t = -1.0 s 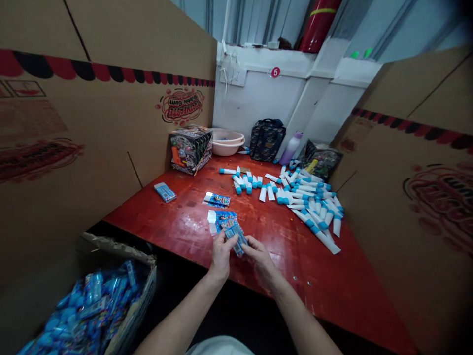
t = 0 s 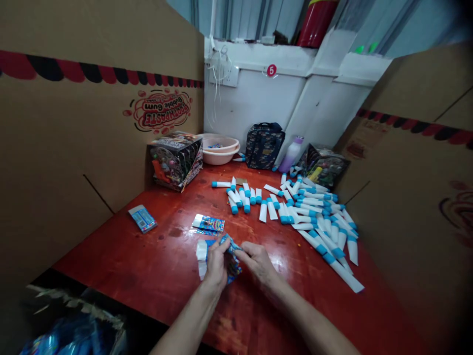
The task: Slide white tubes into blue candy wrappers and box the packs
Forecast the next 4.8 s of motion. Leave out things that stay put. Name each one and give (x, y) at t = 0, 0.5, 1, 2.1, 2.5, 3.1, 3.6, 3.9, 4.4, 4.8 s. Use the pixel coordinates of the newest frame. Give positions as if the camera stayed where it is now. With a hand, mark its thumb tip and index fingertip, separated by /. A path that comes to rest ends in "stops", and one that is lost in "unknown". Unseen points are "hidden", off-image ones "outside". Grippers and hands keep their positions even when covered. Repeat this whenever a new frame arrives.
blue candy wrapper: (230, 250) (218, 245) (213, 268) (205, 278) (219, 282) (195, 296) hidden hidden hidden hidden
white tube with blue cap: (263, 211) (260, 210) (242, 280) (218, 291) (217, 280) (192, 292) hidden hidden hidden hidden
blue candy wrapper: hidden hidden hidden hidden hidden (223, 292) (219, 289) (229, 319) (239, 351) (232, 283)
left hand: (232, 237)/(229, 243) (216, 235)/(214, 241) (207, 258)/(210, 258) (212, 281)/(226, 280) (217, 275)/(222, 267) (194, 287)/(197, 281) outside/(51, 354) (168, 337)/(170, 312) outside/(245, 342) (229, 282)/(234, 279)
right hand: (235, 251)/(244, 264) (261, 217)/(259, 210) (248, 299)/(242, 274) (237, 309)/(234, 290) (226, 296)/(228, 306) (206, 315)/(207, 321) (228, 279)/(228, 282) (231, 333)/(229, 308) (245, 322)/(246, 331) (237, 289)/(236, 288)

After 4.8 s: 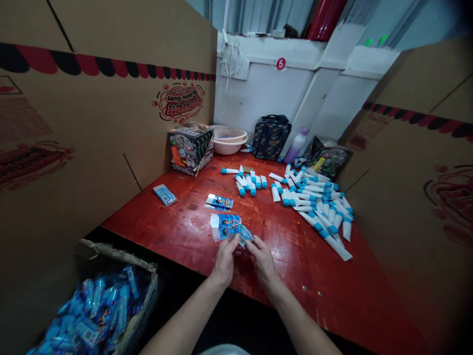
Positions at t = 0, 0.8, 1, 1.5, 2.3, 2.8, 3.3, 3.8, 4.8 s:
blue candy wrapper: (242, 236) (230, 221) (229, 219) (226, 212) (212, 213) (215, 227) (221, 237) (224, 240) (228, 237)
white tube with blue cap: (230, 172) (230, 172) (230, 172) (230, 172) (241, 202) (236, 239) (250, 245) (236, 249) (228, 234)
left hand: (239, 236)/(243, 236) (230, 218)/(234, 221) (230, 217)/(233, 220) (228, 205)/(227, 211) (207, 207)/(210, 212) (216, 218)/(218, 223) (217, 225)/(219, 229) (218, 228)/(224, 229) (233, 243)/(236, 240)
right hand: (245, 243)/(243, 244) (236, 223)/(236, 229) (235, 222)/(235, 225) (230, 212)/(231, 225) (246, 201)/(241, 198) (247, 240)/(240, 233) (262, 253)/(256, 243) (253, 263)/(245, 249) (234, 254)/(232, 262)

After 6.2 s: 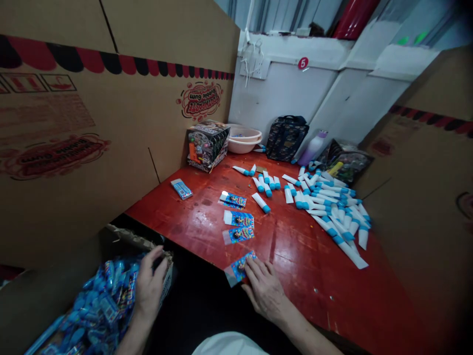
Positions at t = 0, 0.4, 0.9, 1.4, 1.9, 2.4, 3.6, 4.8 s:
blue candy wrapper: (239, 269) (256, 264) (252, 233) (235, 219) (236, 221) (245, 236) (261, 258) (236, 254)
white tube with blue cap: (261, 203) (261, 203) (261, 203) (258, 198) (268, 218) (270, 246) (269, 241) (275, 256)
left hand: (165, 259)/(161, 248) (257, 261)/(258, 254) (253, 226)/(252, 231) (234, 205)/(234, 217) (232, 208)/(236, 217) (241, 227)/(245, 228) (259, 248)/(261, 243) (240, 249)/(239, 259)
right hand: (246, 284)/(242, 267) (256, 257)/(253, 260) (253, 236)/(251, 250) (259, 198)/(260, 198) (267, 214)/(266, 206) (266, 248)/(270, 245) (261, 248)/(263, 247) (278, 253)/(275, 246)

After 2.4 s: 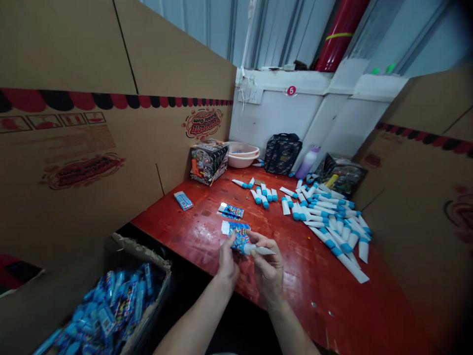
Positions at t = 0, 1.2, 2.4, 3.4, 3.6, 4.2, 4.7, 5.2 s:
blue candy wrapper: (239, 244) (253, 265) (230, 262) (233, 259) (234, 260) (237, 262) (240, 249) (238, 248)
white tube with blue cap: (259, 250) (261, 247) (267, 263) (262, 277) (263, 278) (260, 279) (251, 267) (245, 259)
left hand: (234, 234)/(239, 236) (251, 254)/(254, 251) (233, 257)/(233, 266) (230, 251)/(233, 257) (230, 252)/(232, 260) (231, 252)/(232, 259) (239, 247)/(246, 251) (246, 254)/(249, 253)
right hand: (254, 252)/(258, 250) (252, 254)/(255, 254) (269, 260)/(268, 254) (272, 287)/(270, 276) (274, 291)/(272, 279) (268, 291)/(267, 279) (257, 278)/(253, 270) (251, 267)/(247, 271)

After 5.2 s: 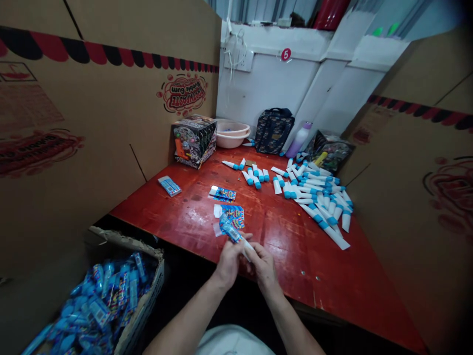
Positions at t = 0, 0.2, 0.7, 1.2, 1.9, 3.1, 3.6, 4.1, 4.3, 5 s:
blue candy wrapper: (232, 232) (225, 231) (229, 245) (211, 241) hidden hidden hidden hidden hidden hidden
white tube with blue cap: (240, 242) (231, 239) (229, 245) (209, 239) hidden hidden hidden hidden hidden hidden
blue candy wrapper: hidden hidden hidden hidden (238, 248) (260, 230) (263, 232) (255, 234) (252, 235) (249, 245)
white tube with blue cap: hidden hidden (309, 211) (309, 211) (309, 211) (309, 211) (303, 216) (295, 222) (282, 236) (280, 254)
left hand: (241, 237)/(244, 235) (223, 222)/(228, 221) (230, 236)/(233, 236) (220, 244)/(218, 243) (130, 271)/(116, 266) (262, 225)/(260, 236) (264, 218)/(259, 223) unknown
right hand: (246, 248)/(242, 252) (245, 258)/(240, 263) (239, 262)/(240, 266) (220, 255)/(219, 265) (240, 265)/(236, 252) (264, 232)/(264, 247) (302, 210)/(300, 208) (295, 220)/(293, 211) (283, 240)/(284, 227) (275, 257)/(282, 246)

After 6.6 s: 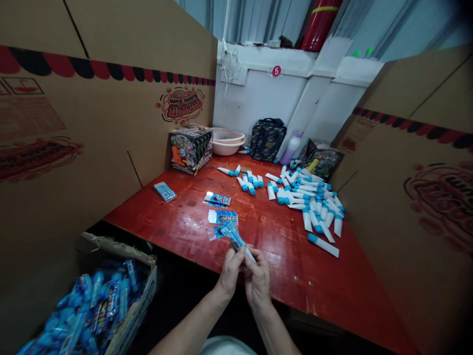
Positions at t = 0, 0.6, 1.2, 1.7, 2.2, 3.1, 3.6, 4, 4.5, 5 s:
blue candy wrapper: (235, 239) (231, 246) (218, 245) (126, 269) hidden hidden hidden hidden hidden hidden
white tube with blue cap: (242, 247) (228, 243) (216, 243) (122, 266) hidden hidden hidden hidden hidden hidden
blue candy wrapper: hidden hidden hidden (222, 230) (227, 257) (254, 246) (268, 247) (256, 243) (246, 243) (246, 250)
white tube with blue cap: (324, 246) (324, 246) (324, 246) (324, 246) (324, 246) (324, 246) (324, 246) (321, 241) (267, 258) (258, 260)
left hand: (245, 246)/(247, 246) (234, 241)/(237, 245) (225, 245)/(230, 246) (151, 270)/(145, 261) unknown
right hand: (245, 253)/(245, 249) (240, 258)/(239, 265) (227, 256)/(222, 261) (234, 239)/(229, 232) (233, 274)/(231, 258) (262, 254)/(260, 261) (274, 250)/(268, 262) (318, 240)/(316, 236) (272, 263)/(265, 245) (264, 268)/(255, 248)

